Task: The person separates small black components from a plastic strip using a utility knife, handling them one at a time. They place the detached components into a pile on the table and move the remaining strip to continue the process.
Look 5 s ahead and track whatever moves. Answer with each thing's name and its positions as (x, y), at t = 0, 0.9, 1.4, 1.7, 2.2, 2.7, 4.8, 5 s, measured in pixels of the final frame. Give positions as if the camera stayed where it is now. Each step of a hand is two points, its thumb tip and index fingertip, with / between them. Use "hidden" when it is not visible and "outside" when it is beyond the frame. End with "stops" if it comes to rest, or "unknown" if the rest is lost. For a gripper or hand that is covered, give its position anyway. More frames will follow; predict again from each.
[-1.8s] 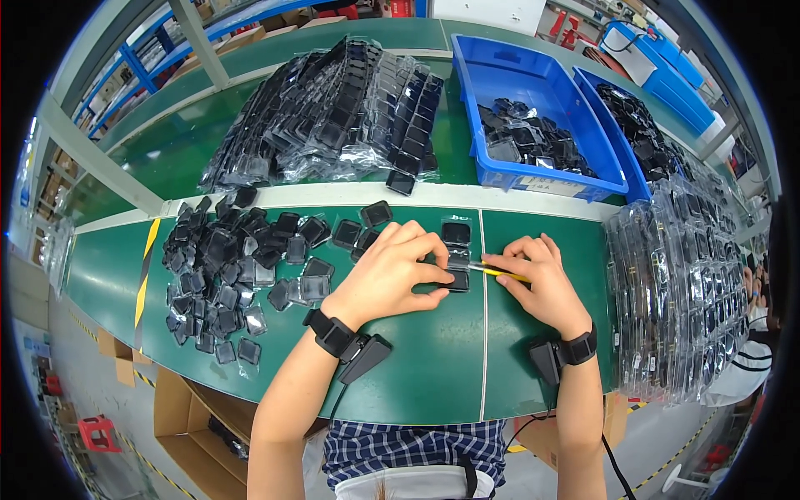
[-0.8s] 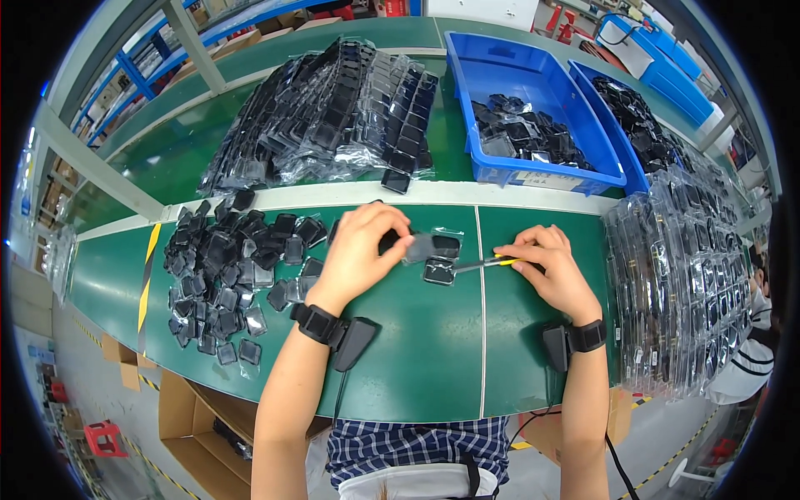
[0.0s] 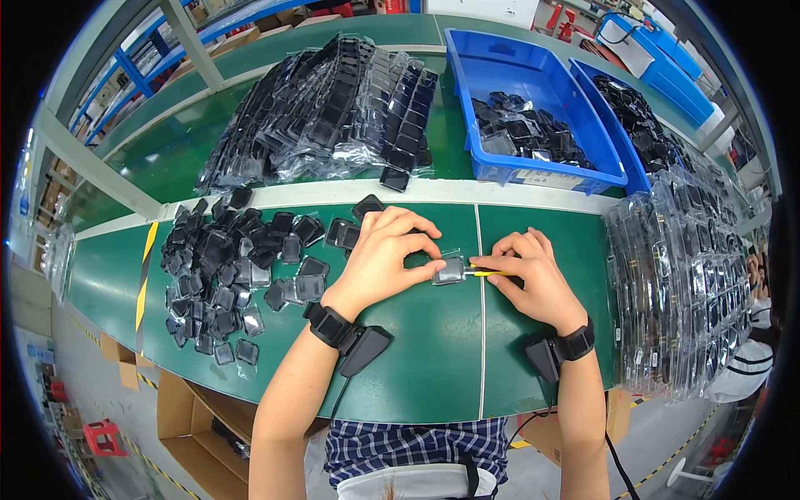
yellow utility knife: (481, 272) (497, 283) (528, 236) (524, 235) (519, 234) (506, 236) (468, 244) (466, 245)
short plastic strip of black components: (448, 269) (445, 283) (431, 264) (424, 254) hidden hidden hidden hidden
long plastic strip of black components: (410, 131) (410, 131) (410, 131) (410, 131) (410, 131) (410, 128) (436, 179) (436, 180)
left hand: (434, 270)/(430, 259) (432, 281)/(426, 272) (430, 241)/(426, 202) (354, 218)/(342, 192) (389, 235)/(394, 218) (392, 204)/(401, 179) (437, 241)/(430, 232) (436, 241)/(430, 232)
right hand: (494, 282)/(476, 266) (515, 277)/(498, 270) (544, 249)/(532, 230) (539, 246)/(529, 228) (535, 248)/(525, 229) (523, 249)/(513, 230) (479, 248)/(463, 237) (481, 247)/(465, 237)

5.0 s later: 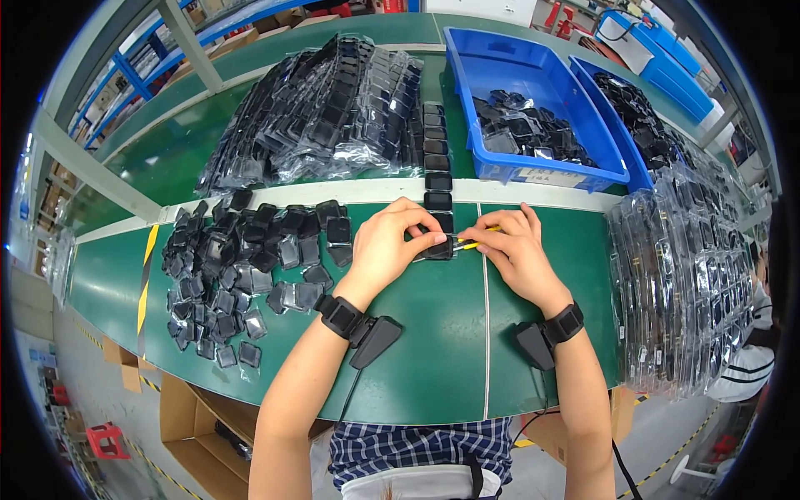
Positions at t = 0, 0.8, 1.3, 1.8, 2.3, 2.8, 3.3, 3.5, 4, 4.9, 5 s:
yellow utility knife: (469, 245) (496, 231) (477, 268) (478, 268) (491, 249) (479, 269) (482, 272) (509, 261) (491, 258) (502, 268) (510, 268)
long plastic strip of black components: (438, 180) (436, 175) (445, 194) (445, 195) (446, 198) (448, 205) (449, 204) (453, 204) (451, 209) stops
small black square component: (438, 249) (395, 233) (364, 221) stops
left hand: (438, 241)/(432, 232) (429, 254)/(430, 237) (449, 261)/(438, 253) (450, 258)/(440, 252) (429, 270)/(431, 250) (443, 268)/(440, 256) (450, 261)/(442, 255) (438, 254)/(431, 248) (443, 287)/(446, 270) (453, 258)/(444, 252) (452, 259)/(444, 253)
right hand: (484, 247)/(467, 237) (516, 245)/(506, 226) (492, 274)/(474, 260) (502, 266)/(484, 258) (515, 261)/(500, 244) (497, 273)/(479, 261) (505, 274)/(487, 264) (529, 269)/(513, 255) (511, 268)/(494, 249) (519, 273)/(501, 260) (525, 273)/(508, 260)

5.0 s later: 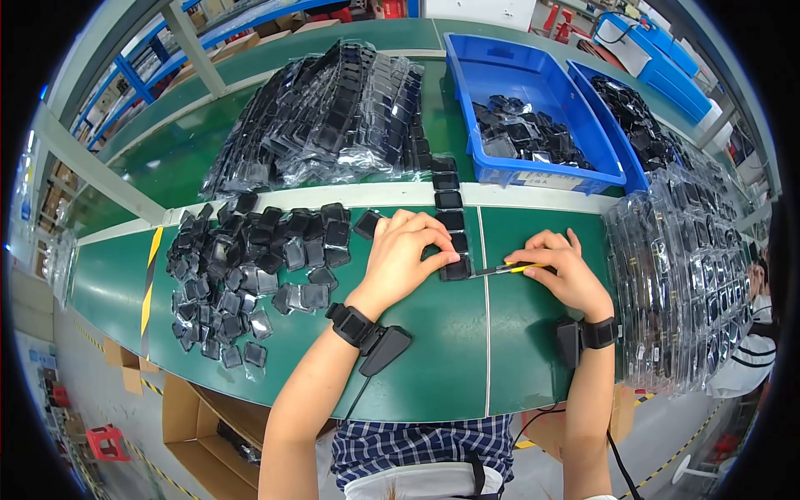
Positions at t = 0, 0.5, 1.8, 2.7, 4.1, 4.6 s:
yellow utility knife: (510, 269) (497, 273) (485, 277) (508, 264) (488, 282) (502, 253)
long plastic strip of black components: (450, 215) (455, 215) (447, 231) (446, 241) (456, 240) (453, 240)
small black square component: hidden hidden (454, 283) (418, 250) hidden hidden
small black square component: hidden hidden hidden hidden (455, 274) (413, 235)
left hand: (453, 260)/(445, 254) (454, 260)/(446, 254) (447, 280)/(441, 271) (416, 255)/(408, 243) (452, 268)/(442, 260) (394, 226)/(386, 219)
right hand: (524, 273)/(508, 261) (513, 280)/(497, 268) (498, 284)/(480, 272) (524, 276)/(507, 258) (512, 277)/(494, 267) (522, 265)/(508, 245)

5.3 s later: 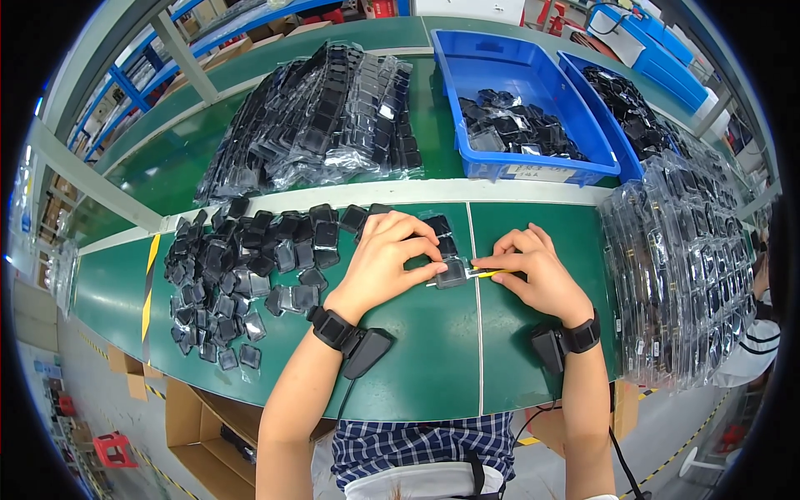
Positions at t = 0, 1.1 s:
yellow utility knife: (481, 274) (486, 256)
left hand: (439, 271)/(432, 259) (399, 256)/(396, 240)
right hand: (497, 280)/(478, 267) (509, 267)/(491, 248)

